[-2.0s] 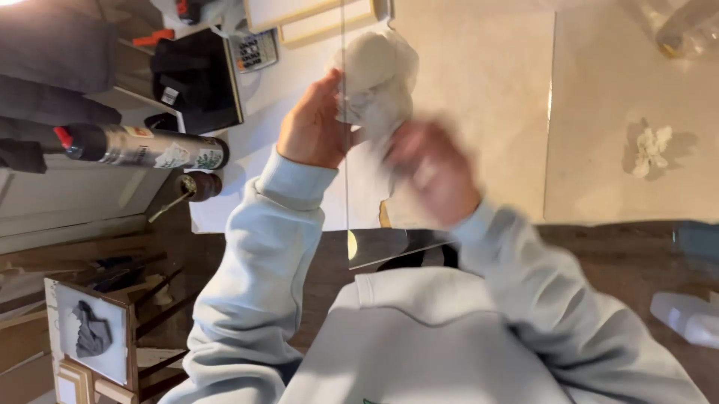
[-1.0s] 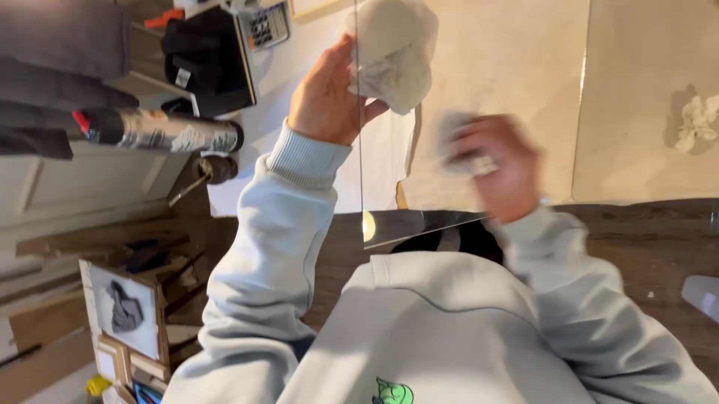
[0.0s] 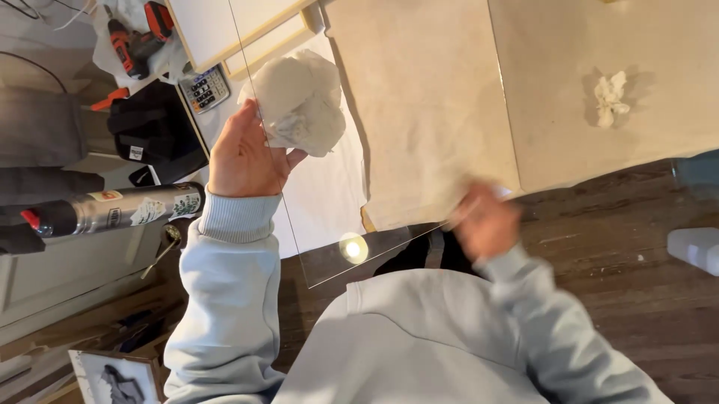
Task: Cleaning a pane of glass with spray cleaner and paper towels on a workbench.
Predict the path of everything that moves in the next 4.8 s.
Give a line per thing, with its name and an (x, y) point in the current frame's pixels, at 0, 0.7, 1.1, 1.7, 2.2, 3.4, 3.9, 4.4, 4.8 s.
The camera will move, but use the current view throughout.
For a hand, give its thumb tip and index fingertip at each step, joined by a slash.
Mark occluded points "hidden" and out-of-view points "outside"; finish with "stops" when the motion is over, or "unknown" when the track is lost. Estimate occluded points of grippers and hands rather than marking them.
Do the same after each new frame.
clear glass pane: (384, 107) (409, 115) (372, 112) (373, 115) (360, 127) (403, 105) (359, 135) (358, 133) (364, 129)
large paper towel wad: (299, 103) (301, 99) (278, 114) (288, 122) (274, 132) (303, 96) (266, 135) (281, 125) (287, 122)
crumpled white paper towel: (449, 193) (328, 262) (406, 163) (316, 82) (327, 15) (654, 72) (663, 66) stops
blue spray cleaner bottle: hidden hidden hidden hidden hidden outside outside outside (559, 119)
left hand: (241, 102)/(270, 89) (249, 106)/(276, 77) (226, 120)/(252, 95) (230, 125)/(264, 95) (210, 139)/(246, 109) (245, 12)/outside (233, 45)/(272, 23) (230, 133)/(260, 111) (234, 130)/(260, 102)
right hand: (458, 205)/(460, 195) (377, 257)/(371, 240) (426, 182)/(423, 170) (363, 107)/(356, 90) (352, 55)/(340, 47) (637, 90)/(653, 73) outside outside (509, 87)/(501, 65)

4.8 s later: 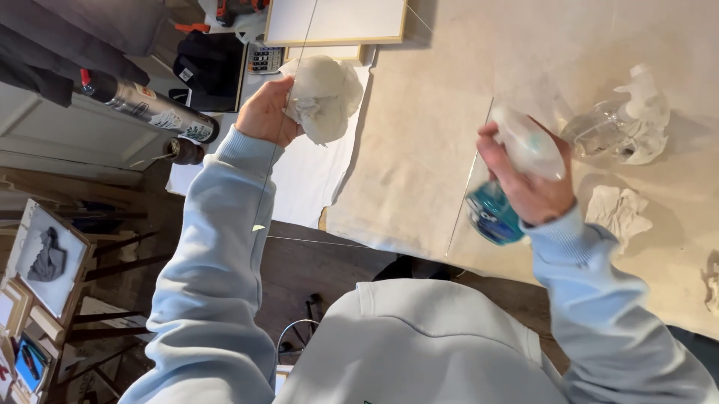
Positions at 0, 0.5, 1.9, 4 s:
clear glass pane: (376, 135) (380, 138) (389, 142) (369, 135)
large paper towel wad: (324, 98) (325, 93) (324, 93) (292, 93)
blue spray cleaner bottle: (508, 193) (506, 222) (587, 290) (697, 187)
left hand: (283, 80)/(313, 73) (284, 77)/(309, 73) (282, 76)/(308, 70) (289, 51)/(312, 49)
right hand: (479, 147)/(481, 130) (488, 205)/(490, 177) (596, 266)/(592, 250) outside

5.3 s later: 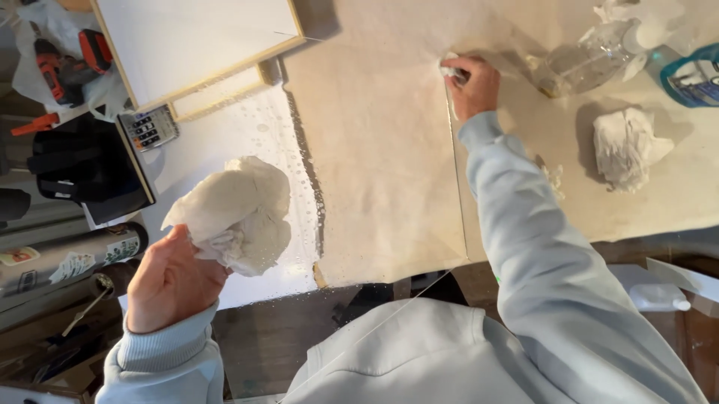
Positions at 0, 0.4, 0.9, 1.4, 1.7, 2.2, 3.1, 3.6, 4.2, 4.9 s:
clear glass pane: (326, 191) (322, 179) (331, 183) (325, 189) (329, 183) (338, 198) (347, 189) (338, 190) (338, 192) (363, 192)
large paper towel wad: (234, 215) (238, 212) (257, 215) (255, 217) (257, 214) (270, 211) (259, 211) (240, 201) (249, 203) (249, 197)
small greenish-white paper towel: (452, 67) (451, 82) (449, 81) (451, 76) (453, 76) (246, 52) (421, 109) (274, 162) (416, 150) (486, 177)
left hand: (176, 232)/(213, 199) (181, 228)/(220, 196) (195, 229)/(237, 206) (191, 229)/(232, 208) (192, 229)/(233, 209) (211, 222)/(232, 210) (198, 216)/(236, 198) (183, 217)/(224, 201) (190, 212)/(226, 191) (190, 216)/(227, 183)
right hand: (449, 77)/(444, 63) (454, 87)/(448, 64) (444, 84)/(447, 67) (450, 88)/(455, 63) (449, 86)/(452, 63) (256, 76)/(238, 43) (419, 118)/(420, 94) (303, 184)/(293, 163) (412, 161)/(413, 139) (485, 186)/(488, 165)

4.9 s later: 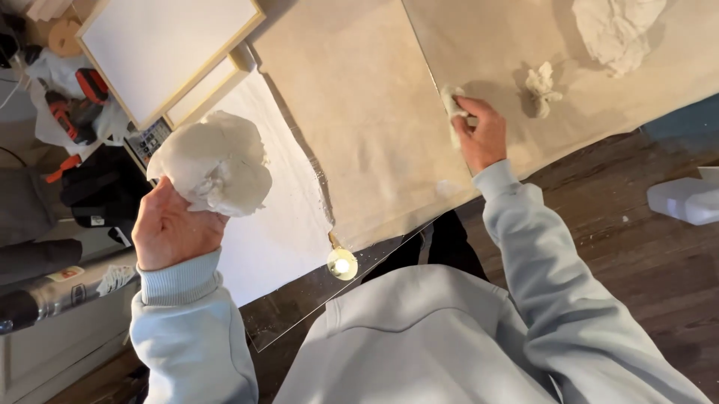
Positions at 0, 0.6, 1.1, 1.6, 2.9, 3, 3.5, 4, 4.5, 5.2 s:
clear glass pane: (320, 140) (318, 133) (313, 144) (333, 145) (313, 155) (316, 147) (329, 138) (309, 145) (316, 143) (317, 137)
large paper towel wad: (213, 164) (214, 165) (204, 165) (221, 162) (212, 160) (211, 156) (231, 150) (213, 162) (222, 159) (230, 171)
small greenish-white paper towel: (453, 110) (151, 246) (455, 134) (149, 350) (436, 153) (455, 133) (175, 258) (443, 96) (97, 213) (391, 70)
left hand: (163, 187)/(189, 153) (164, 192)/(187, 164) (149, 185)/(174, 154) (167, 183)/(197, 152) (151, 170)/(179, 146) (152, 168)/(180, 146) (171, 170)/(193, 152) (158, 181)/(185, 156) (176, 182)/(198, 158) (176, 189)/(201, 165)
right hand: (454, 119)/(452, 98) (211, 271)/(164, 249) (458, 147)/(459, 129) (229, 363)/(184, 354) (429, 174)/(433, 163) (456, 148)/(455, 130) (225, 284)/(188, 269) (445, 109)/(443, 90) (161, 226)/(124, 195) (386, 80)/(388, 60)

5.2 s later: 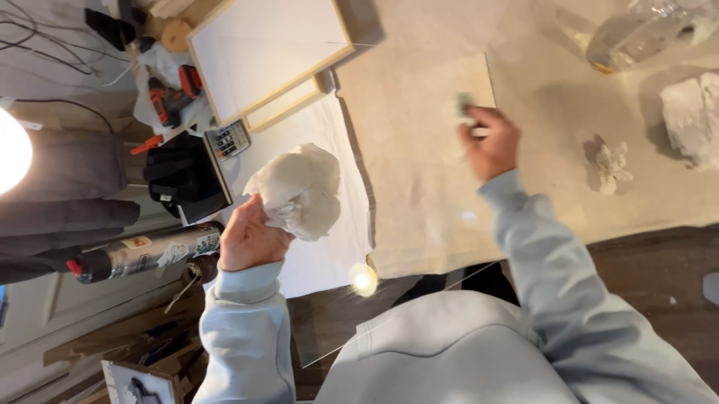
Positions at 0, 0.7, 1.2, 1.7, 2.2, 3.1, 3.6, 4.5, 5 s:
clear glass pane: (382, 174) (371, 185) (379, 187) (365, 172) (372, 171) (349, 179) stops
large paper towel wad: (297, 191) (285, 202) (298, 210) (282, 198) (301, 199) (262, 206) (265, 204) (272, 199) (277, 200)
small greenish-white paper towel: (464, 114) (488, 80) (229, 98) (487, 61) (393, 59) (539, 104) (543, 109) stops
crumpled grayish-white paper towel: hidden hidden hidden outside outside outside outside (467, 64) (472, 64)
left hand: (248, 199)/(274, 182) (243, 211)/(270, 187) (256, 210)/(279, 194) (238, 208)/(263, 184) (253, 195)/(277, 198) (213, 217)/(242, 193) unknown
right hand: (459, 127)/(464, 108) (494, 96)/(495, 77) (269, 138)/(244, 95) (489, 71)/(491, 54) (397, 71)/(400, 46) (548, 113)/(566, 84) (660, 29)/outside (487, 83)/(474, 52) (479, 86)/(471, 63)

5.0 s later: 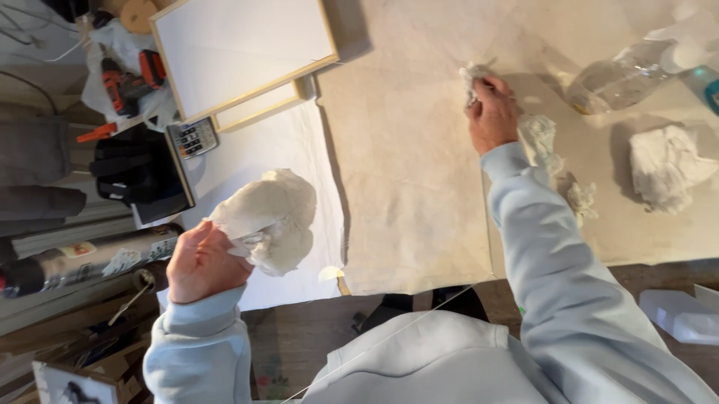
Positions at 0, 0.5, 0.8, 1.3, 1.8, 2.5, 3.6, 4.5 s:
clear glass pane: (354, 202) (360, 200) (369, 205) (364, 201) (368, 200) (368, 205) (368, 210) (363, 205)
large paper towel wad: (267, 221) (285, 218) (292, 216) (280, 213) (279, 213) (288, 215) (290, 220) (279, 208)
crumpled grayish-white paper towel: (474, 83) (464, 83) (281, 58) (465, 89) (477, 77) (463, 84) (348, 69) (457, 109)
left hand: (205, 226)/(243, 203) (211, 216)/(262, 198) (215, 217)/(268, 201) (196, 212)/(255, 196) (196, 215)/(254, 199) (211, 215)/(264, 200) (205, 218)/(270, 204) (191, 209)/(255, 190)
right hand: (477, 106)/(473, 81) (466, 99)/(455, 80) (309, 92)/(288, 63) (472, 101)/(480, 69) (466, 94)/(474, 79) (459, 99)/(458, 82) (363, 103)/(353, 78) (451, 131)/(444, 115)

